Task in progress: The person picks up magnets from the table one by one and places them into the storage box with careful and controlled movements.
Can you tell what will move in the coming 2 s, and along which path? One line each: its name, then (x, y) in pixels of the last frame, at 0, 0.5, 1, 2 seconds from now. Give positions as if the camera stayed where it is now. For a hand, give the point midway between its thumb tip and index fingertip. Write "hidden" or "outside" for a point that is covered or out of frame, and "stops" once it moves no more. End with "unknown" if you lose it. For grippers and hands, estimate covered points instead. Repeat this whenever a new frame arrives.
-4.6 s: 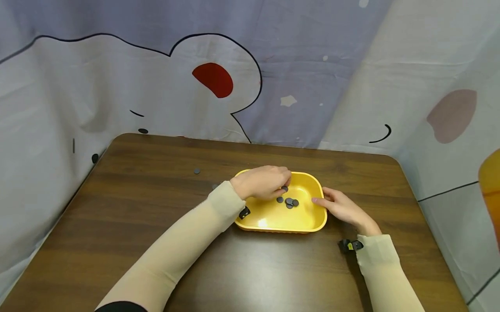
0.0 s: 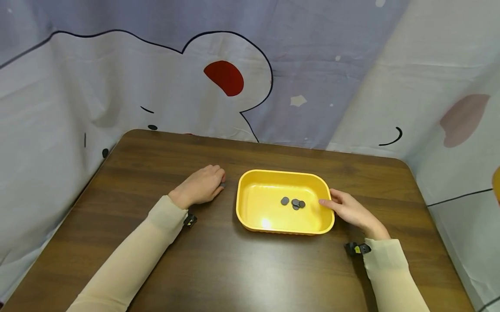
small dark round magnet: (223, 184) (223, 184) (243, 172) (293, 189)
left hand: (220, 184) (222, 183) (240, 173) (291, 187)

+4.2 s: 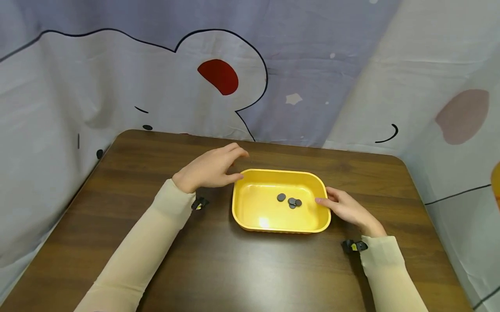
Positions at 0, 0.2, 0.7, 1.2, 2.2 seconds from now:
left hand: (243, 167) (226, 161) (205, 163) (200, 168) (203, 168)

